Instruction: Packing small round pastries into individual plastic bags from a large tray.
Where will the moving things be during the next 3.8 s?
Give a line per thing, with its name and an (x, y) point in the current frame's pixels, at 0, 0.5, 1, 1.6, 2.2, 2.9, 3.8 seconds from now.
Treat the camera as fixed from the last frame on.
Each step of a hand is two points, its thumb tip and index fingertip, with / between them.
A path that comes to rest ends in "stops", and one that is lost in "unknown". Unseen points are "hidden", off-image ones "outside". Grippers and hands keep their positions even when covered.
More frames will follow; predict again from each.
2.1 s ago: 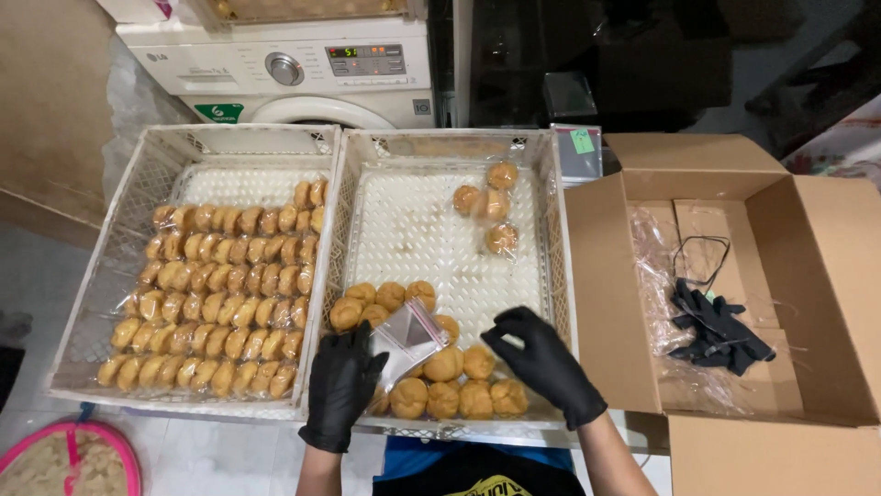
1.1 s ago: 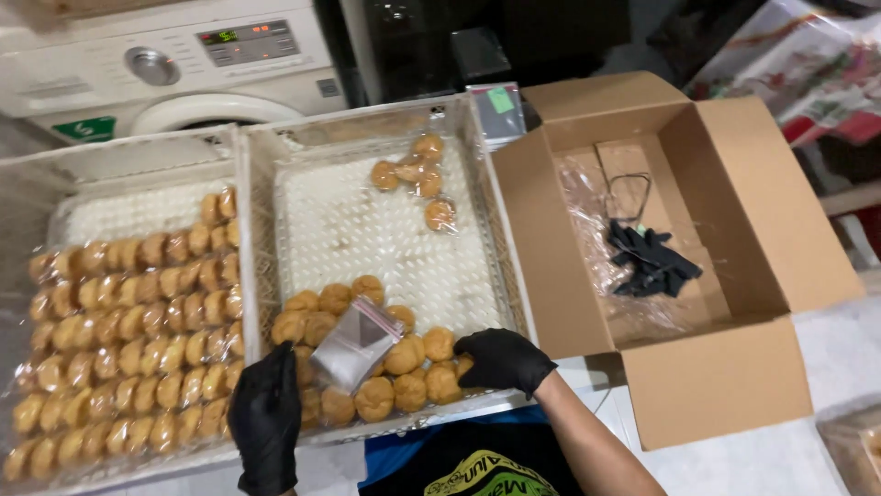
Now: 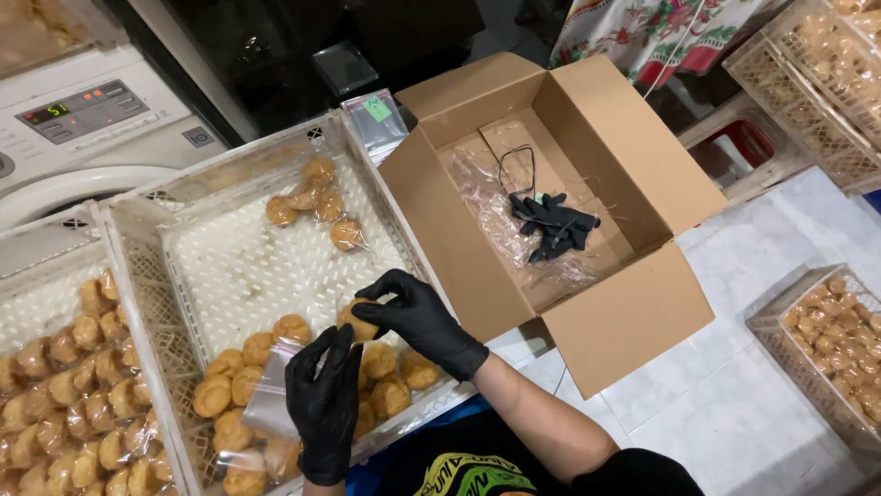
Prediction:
round golden pastry: (359, 320) (344, 345) (367, 361) (393, 378) (375, 379) (375, 375) (273, 242)
small clear plastic bag: (330, 355) (331, 369) (360, 371) (391, 373) (364, 381) (358, 379) (257, 250)
left hand: (352, 349)/(341, 328) (348, 360)/(324, 341) (369, 363)/(356, 340) (392, 353)/(379, 320) (372, 351)/(369, 318) (365, 343)/(370, 321) (265, 420)/(234, 404)
right hand: (358, 308)/(367, 300) (366, 344)/(354, 326) (372, 367)/(369, 362) (387, 317)/(397, 327) (539, 201)/(548, 184) (407, 348)/(401, 319) (374, 332)/(369, 330)

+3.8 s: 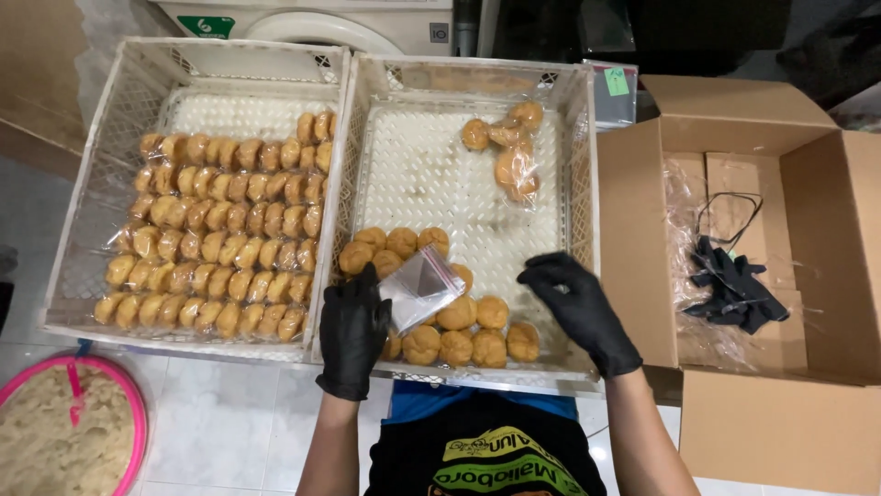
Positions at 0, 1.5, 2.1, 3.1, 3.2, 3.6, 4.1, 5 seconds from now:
round golden pastry: (522, 342) (530, 291) (522, 311) (538, 354) (539, 358) (544, 350) (542, 331) (534, 320)
small clear plastic bag: hidden (509, 305) (525, 318) (544, 346) (546, 348) (548, 342) (547, 325) (534, 315)
left hand: (390, 299)/(375, 272) (515, 309)/(510, 276) (528, 319)/(519, 285) (547, 333)/(548, 295) (550, 336)/(553, 297) (552, 330)/(555, 294) (533, 311)/(545, 281) (519, 298)/(527, 277)
right hand: (525, 283)/(520, 278) (548, 301)/(544, 268) (541, 317)/(526, 293) (545, 300)/(555, 294) (550, 297)/(562, 294) (550, 306)/(564, 301) (769, 276)/(778, 279) (558, 313)/(557, 291)

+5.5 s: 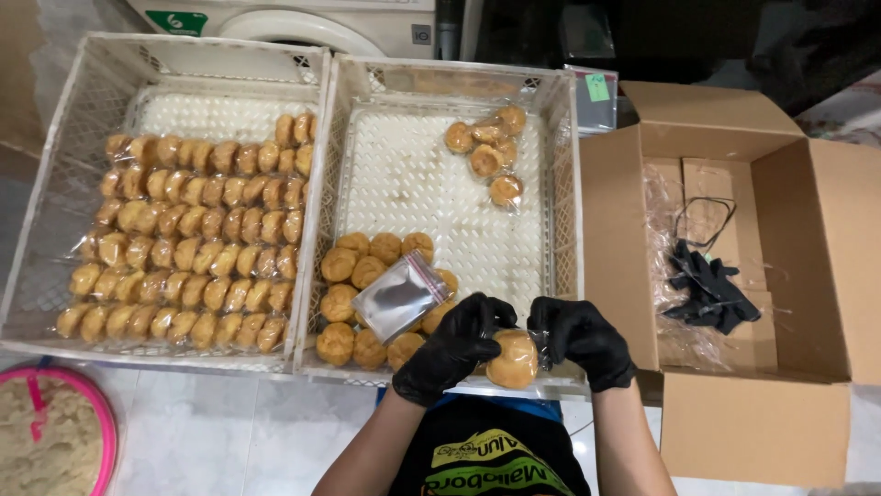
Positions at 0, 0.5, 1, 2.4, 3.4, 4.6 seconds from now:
round golden pastry: (512, 358) (550, 152) stops
round golden pastry: (481, 356) (481, 356) (474, 355) (522, 284) (506, 297) (517, 299)
small clear plastic bag: (515, 354) (550, 152) stops
small clear plastic bag: hidden hidden (392, 292) (475, 307) (475, 319) (497, 313)
left hand: (507, 352)/(504, 303) (406, 284)/(389, 267) (374, 282)/(372, 260) (475, 307)/(476, 292) (494, 318)/(479, 290) (511, 323)/(499, 285)
right hand: (545, 338)/(546, 344) (505, 287)/(495, 287) (468, 365)/(475, 326) (529, 284)/(549, 263) (515, 310)/(525, 275) (525, 310)/(532, 284)

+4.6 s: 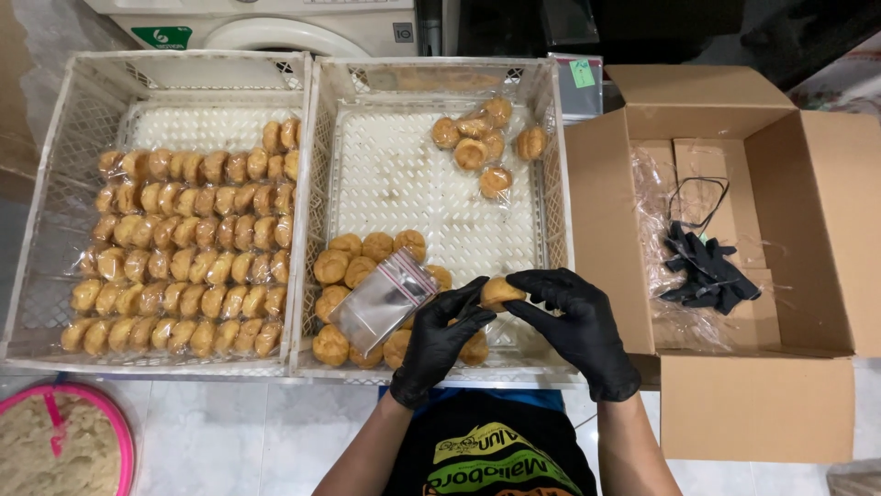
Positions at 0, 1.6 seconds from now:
round golden pastry: (501, 293) (509, 334)
small clear plastic bag: (482, 309) (509, 330)
left hand: (497, 317)/(483, 281) (511, 313)/(510, 277)
right hand: (509, 304)/(514, 277) (729, 272)/(730, 253)

